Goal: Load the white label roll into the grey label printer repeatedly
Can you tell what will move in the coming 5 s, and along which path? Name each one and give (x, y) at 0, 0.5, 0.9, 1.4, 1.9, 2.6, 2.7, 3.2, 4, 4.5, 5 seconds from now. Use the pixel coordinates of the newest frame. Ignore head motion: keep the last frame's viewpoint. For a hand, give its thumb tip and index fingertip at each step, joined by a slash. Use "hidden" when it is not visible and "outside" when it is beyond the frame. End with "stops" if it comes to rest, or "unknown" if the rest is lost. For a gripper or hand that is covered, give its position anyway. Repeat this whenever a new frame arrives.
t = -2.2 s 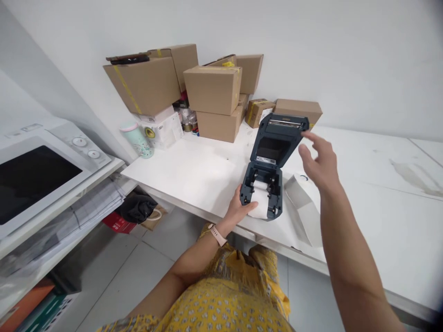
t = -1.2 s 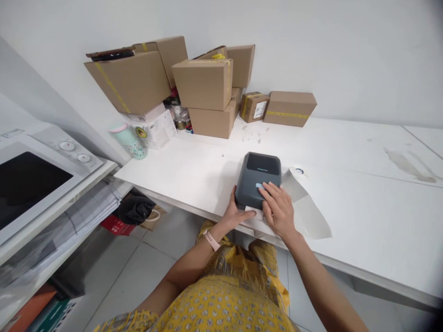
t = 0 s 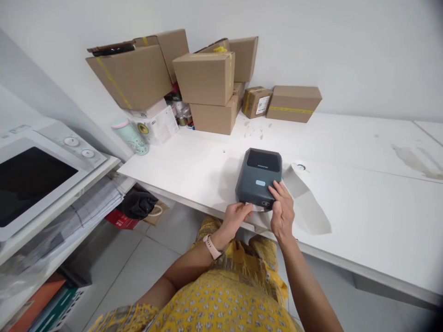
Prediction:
grey label printer: (260, 178) (260, 178) (259, 175) (264, 174) (266, 164) (264, 160) stops
small white label roll: hidden hidden hidden (259, 180) (259, 180) (261, 175) (260, 175) (332, 195) (320, 195) stops
large white label roll: (298, 172) (298, 172) (298, 172) (298, 172) (298, 172) (298, 172) (298, 172) (298, 172) (298, 172) (287, 168) (276, 163)
left hand: (253, 204)/(250, 215) (254, 205)/(251, 216) (230, 191)/(235, 190) (238, 179)/(241, 169) (249, 173)/(246, 160) (242, 174)/(242, 158) stops
right hand: (277, 203)/(269, 187) (275, 199)/(267, 186) (265, 191)/(259, 184) (292, 188)/(298, 169) (303, 124)/(303, 117) (251, 176)/(252, 171) (256, 176)/(256, 170) (328, 192)/(337, 188) (328, 171)/(338, 156) unknown

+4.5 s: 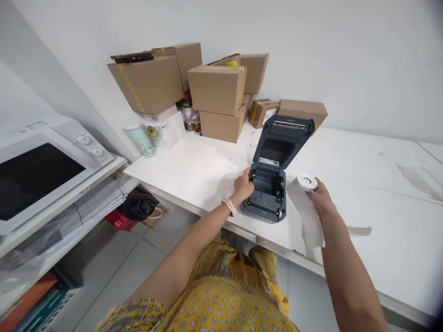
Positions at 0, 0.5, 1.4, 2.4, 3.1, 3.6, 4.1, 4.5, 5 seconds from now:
grey label printer: (271, 172) (271, 171) (270, 171) (271, 171) (272, 172) (272, 169) (272, 169) (271, 179) (271, 185)
large white label roll: (303, 181) (290, 176) (262, 181) (268, 187) (271, 196) (271, 183) (270, 180) (271, 178) hidden
left hand: (249, 183)/(252, 167) (249, 183)/(251, 167) (249, 183)/(251, 167) (248, 183)/(253, 169) (250, 184)/(253, 169) (254, 184)/(254, 171) (257, 197)/(249, 182) (258, 208)/(243, 187) (253, 195)/(263, 184)

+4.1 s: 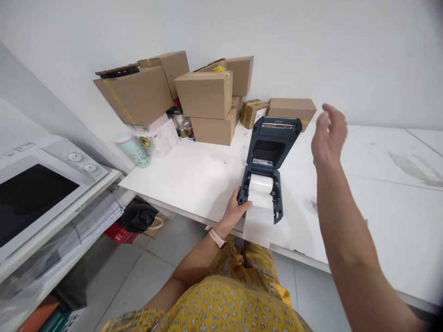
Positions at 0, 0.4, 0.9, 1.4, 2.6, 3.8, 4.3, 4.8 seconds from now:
grey label printer: (264, 172) (264, 182) (264, 188) (265, 187) (263, 191) (262, 190) (263, 190) (265, 185)
left hand: (253, 201)/(244, 185) (254, 213)/(239, 191) (248, 200)/(256, 188) (247, 200)/(256, 192) (260, 228)/(259, 233) (239, 205)/(238, 197) (242, 205)/(241, 192) (240, 188)/(238, 173)
right hand: (322, 115)/(321, 106) (297, 161)/(281, 156) (278, 216)/(272, 201) (279, 215)/(271, 201) (285, 215)/(276, 200) (267, 208)/(265, 197) (281, 216)/(287, 200) (276, 202)/(278, 174)

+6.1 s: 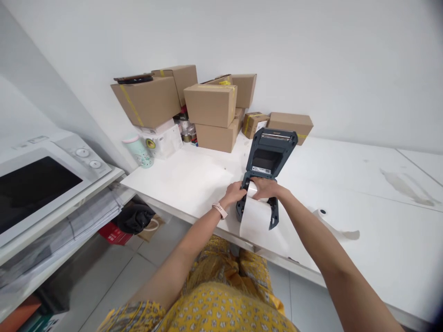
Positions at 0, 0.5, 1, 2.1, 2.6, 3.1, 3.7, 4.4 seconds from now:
small white label roll: (320, 216) (320, 216) (320, 216) (259, 193) stops
large white label roll: (257, 190) (306, 182) (293, 186) stops
left hand: (243, 192)/(247, 190) (244, 192)/(248, 189) (244, 192)/(248, 189) (244, 192)/(248, 188) (245, 192)/(248, 188) (244, 192)/(248, 189) (246, 192)/(247, 187) (253, 206)/(243, 189)
right hand: (255, 198)/(249, 181) (306, 188)/(305, 173) (304, 191)/(305, 183) (256, 194)/(254, 190) (255, 194)/(255, 194) (254, 210)/(248, 203) (255, 213)/(247, 205) (270, 207)/(264, 198)

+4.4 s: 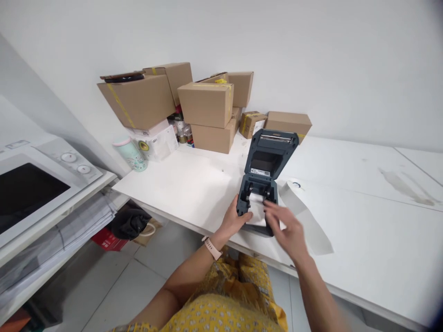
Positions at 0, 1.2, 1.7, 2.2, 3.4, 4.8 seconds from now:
grey label printer: (262, 182) (260, 198) (260, 200) (261, 201) (265, 196) (263, 182)
small white label roll: (256, 198) hidden hidden hidden (258, 201) (318, 183)
left hand: (253, 212)/(242, 193) (252, 212)/(234, 196) (245, 222)/(237, 212) (259, 230)/(257, 239) (241, 189)/(249, 183) (243, 195)/(241, 178)
right hand: (271, 214)/(265, 205) (274, 213)/(283, 199) (276, 216)/(276, 201) (276, 221)/(269, 208) (295, 193)/(301, 174) (314, 188)/(308, 175)

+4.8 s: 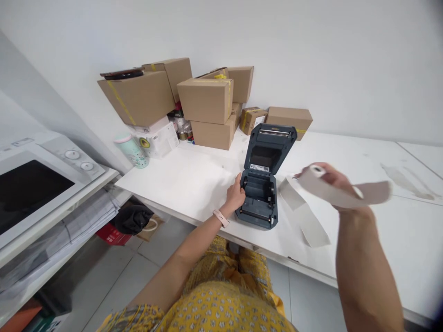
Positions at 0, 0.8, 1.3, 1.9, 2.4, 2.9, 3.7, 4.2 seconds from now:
small white label roll: (313, 176) (314, 205) stops
large white label roll: (291, 182) (291, 182) (289, 183) (258, 181) (252, 188) (254, 190) (259, 190) (259, 188)
left hand: (241, 190)/(240, 173) (241, 190)/(241, 173) (241, 191)/(240, 173) (240, 191)/(240, 174) (240, 190)/(240, 174) (240, 190)/(242, 176) (275, 145)/(276, 125) (267, 206)/(273, 204)
right hand: (310, 181)/(304, 170) (323, 189)/(329, 178) (285, 187)/(292, 174) (259, 192)/(256, 174) (248, 195)/(248, 178) (249, 218)/(245, 204) (240, 225)/(243, 208) (235, 225)/(240, 213)

